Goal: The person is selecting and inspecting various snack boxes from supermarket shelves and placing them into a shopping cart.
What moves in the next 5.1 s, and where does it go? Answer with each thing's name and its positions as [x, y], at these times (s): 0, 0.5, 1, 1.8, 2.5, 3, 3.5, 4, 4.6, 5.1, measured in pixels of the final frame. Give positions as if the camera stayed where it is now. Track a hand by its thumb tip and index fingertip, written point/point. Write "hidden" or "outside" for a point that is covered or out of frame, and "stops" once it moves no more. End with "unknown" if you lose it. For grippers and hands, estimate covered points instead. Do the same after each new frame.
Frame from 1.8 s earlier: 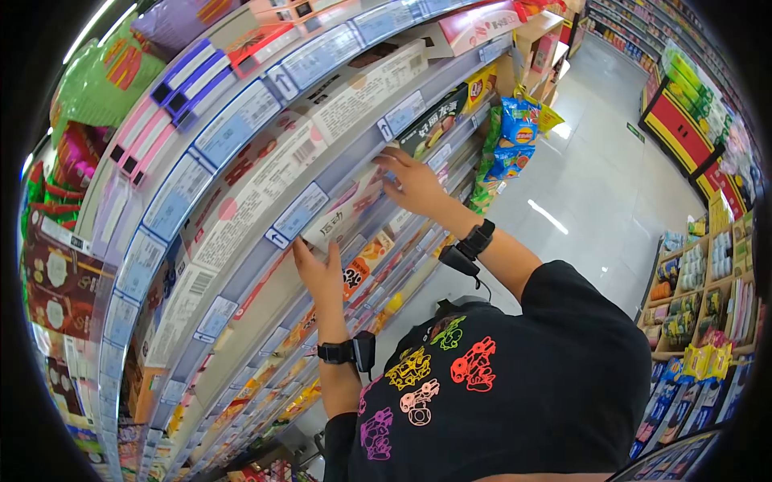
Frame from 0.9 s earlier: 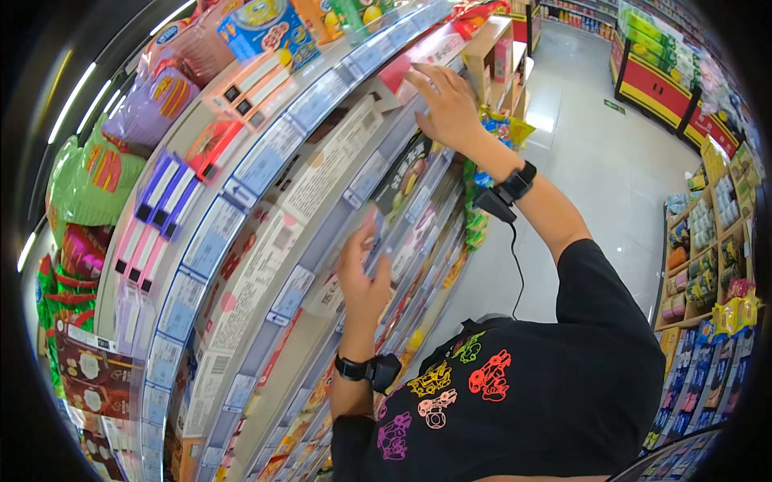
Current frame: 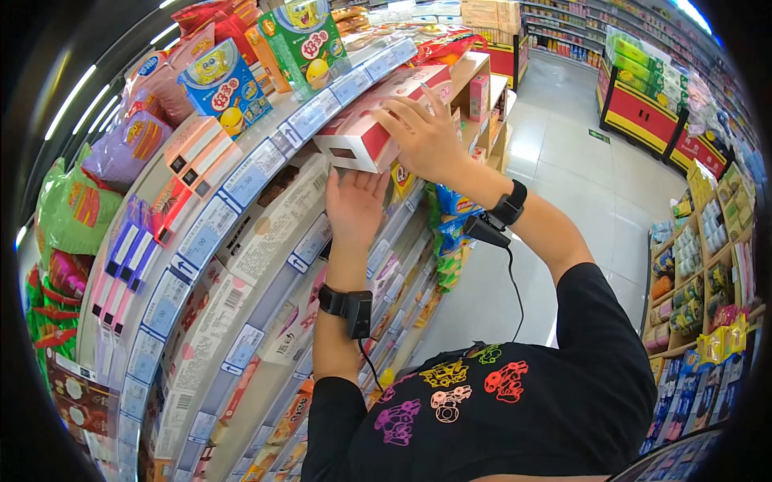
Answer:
pink and white snack box: [384, 118] [436, 145] [458, 201] outside outside outside hidden hidden hidden hidden
left hand: [330, 168]/[365, 155] [429, 224]/[383, 169] [455, 265]/[415, 214] unknown
right hand: [399, 137]/[381, 113] [470, 178]/[496, 126] [494, 233]/[519, 152] outside outside outside unknown

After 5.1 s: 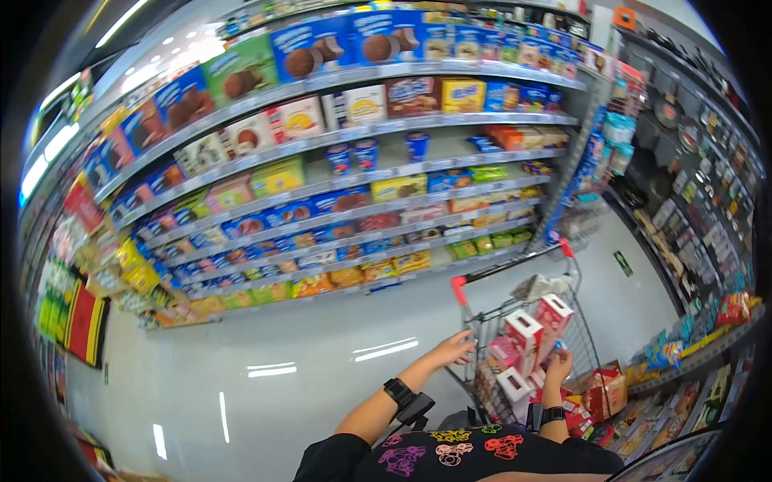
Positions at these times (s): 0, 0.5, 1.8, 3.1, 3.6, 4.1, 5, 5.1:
left hand: [473, 341]/[470, 328] [278, 381]/[286, 376] [303, 447]/[312, 444] [339, 166]/[331, 154] [334, 159]/[333, 158] [331, 162]/[320, 162] [281, 439]/[295, 438] [288, 455]/[300, 450]
right hand: [554, 356]/[559, 350] [315, 363]/[306, 353] [349, 330]/[350, 334] [402, 142]/[414, 128] [392, 148]/[394, 141] [401, 153]/[398, 139] [267, 328]/[257, 327] [258, 350]/[250, 351]

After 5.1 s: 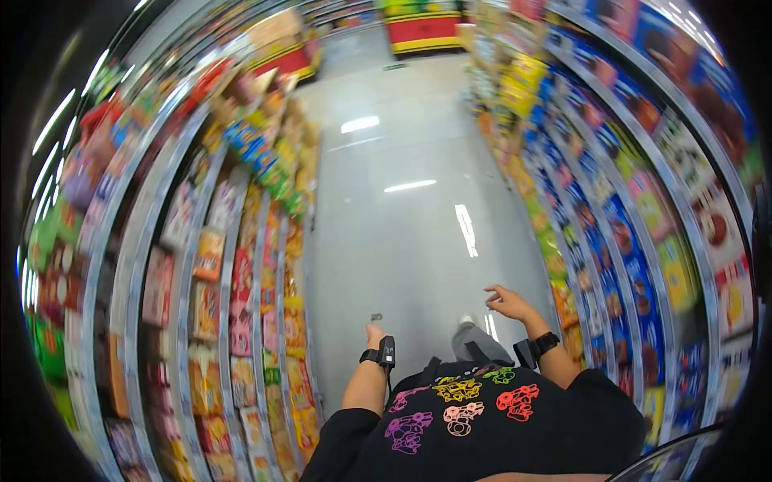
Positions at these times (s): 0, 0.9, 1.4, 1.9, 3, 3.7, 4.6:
white blueberry cake box: hidden [120, 295] [120, 295] [121, 298] [124, 294] [122, 291] [155, 259]
left hand: [368, 318]/[378, 325] [261, 266]/[254, 276] [145, 295]/[131, 298] [119, 316]/[103, 321] [119, 312]/[103, 330] [123, 318]/[115, 339] [154, 287]/[144, 305]
right hand: [488, 304]/[486, 289] [300, 208]/[300, 208] [153, 244]/[140, 243] [122, 268]/[108, 264] [123, 257]/[118, 259] [125, 255]/[110, 253] [162, 220]/[141, 225]

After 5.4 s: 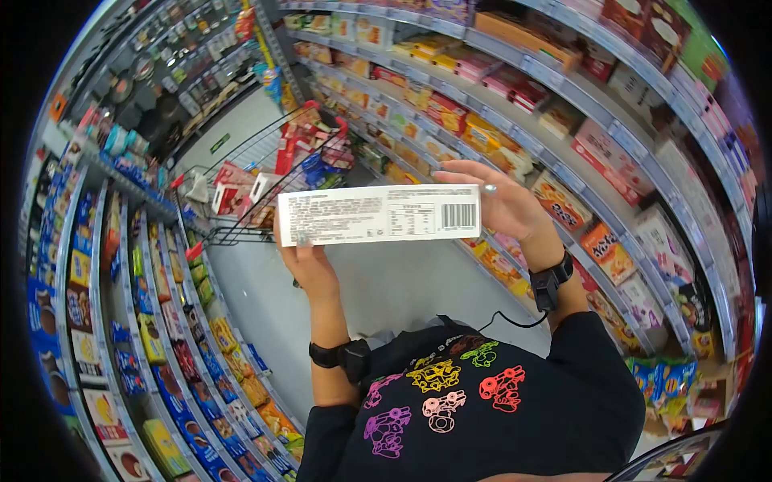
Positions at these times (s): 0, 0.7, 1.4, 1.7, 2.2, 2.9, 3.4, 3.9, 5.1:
white blueberry cake box: [379, 214] [251, 203] [297, 135] [300, 109] [312, 100] [334, 121] [311, 123] [253, 137] [267, 179]
left hand: [304, 234]/[284, 207] [189, 232]/[205, 209] [271, 140]/[250, 116] [263, 120]/[248, 116] [277, 120]/[292, 113] [318, 138]/[338, 135] [280, 143]/[297, 141] [236, 150]/[245, 145] [294, 173]/[293, 161]
right hand: [486, 183]/[448, 167] [272, 208]/[279, 155] [348, 125]/[325, 130] [346, 81]/[322, 92] [324, 88]/[321, 60] [331, 96]/[328, 73] [310, 103]/[311, 79] [249, 129]/[253, 115] [307, 215]/[318, 205]

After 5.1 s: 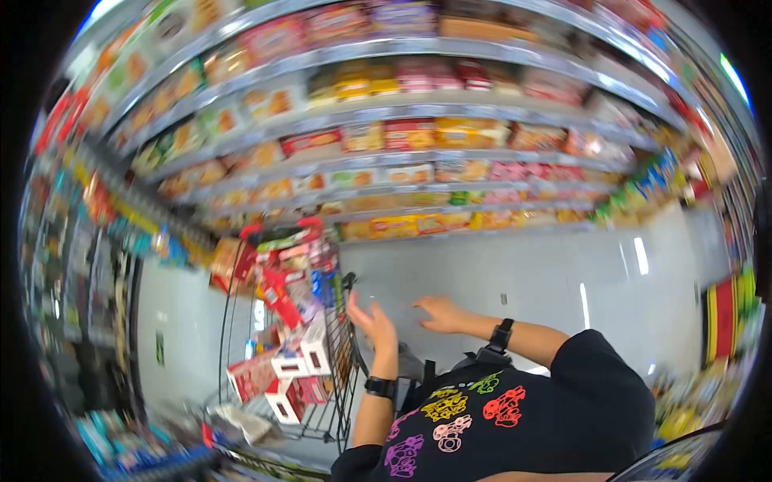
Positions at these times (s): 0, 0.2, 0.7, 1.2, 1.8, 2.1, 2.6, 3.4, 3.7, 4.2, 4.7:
orange Q cake box: [486, 29] [486, 29] [486, 29] [486, 29] [486, 36] [485, 36] [505, 35] [457, 79] [409, 173] [374, 183] [370, 164]
left hand: [374, 303]/[354, 294] [470, 296]/[460, 275] [467, 214]/[460, 191] [477, 105]/[464, 75] [461, 41]/[443, 19] [463, 35]/[441, 16] [480, 40]/[461, 17] [382, 111]/[391, 102] [375, 182]/[403, 162] [329, 225]/[328, 212] [380, 220]/[321, 197]
right hand: [420, 323]/[416, 306] [486, 309]/[487, 295] [477, 230]/[477, 215] [526, 114]/[530, 99] [528, 46]/[540, 30] [524, 42]/[538, 25] [541, 42]/[556, 34] [483, 119]/[504, 80] [418, 196]/[426, 144] [409, 206]/[407, 135] [431, 121]/[398, 124]

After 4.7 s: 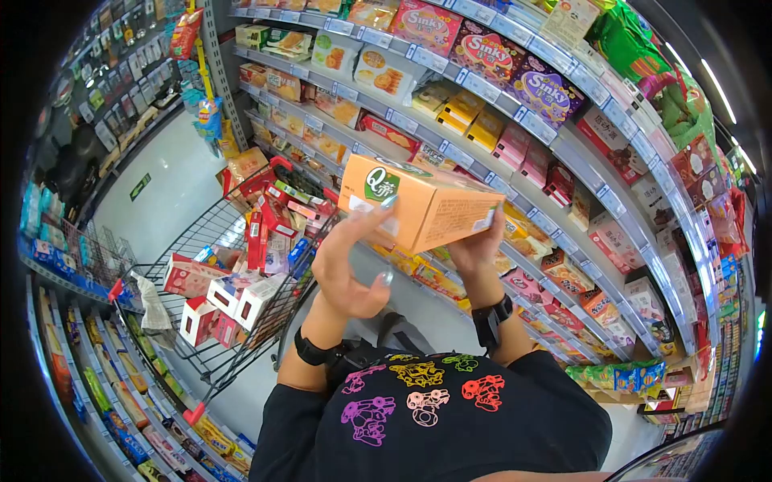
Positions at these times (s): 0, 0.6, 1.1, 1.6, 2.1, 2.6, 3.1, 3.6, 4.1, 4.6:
orange Q cake box: [419, 205] [442, 197] [467, 171] [422, 145] [310, 190] [262, 233] [278, 247] [303, 262] hidden hidden
left hand: [386, 266]/[350, 207] [433, 234]/[397, 181] [463, 206]/[437, 159] [424, 179]/[410, 144] [284, 220]/[265, 214] [240, 259]/[251, 248] [287, 241]/[297, 239] [442, 343]/[437, 348] [541, 368]/[536, 370] [641, 318]/[647, 314]
right hand: [500, 206]/[470, 185] [487, 211]/[456, 196] [481, 189]/[445, 182] [422, 165]/[390, 171] [357, 175]/[336, 197] [291, 212]/[291, 201] [326, 239]/[328, 226] [516, 361]/[509, 356] [558, 395]/[554, 390] [628, 338]/[629, 334]

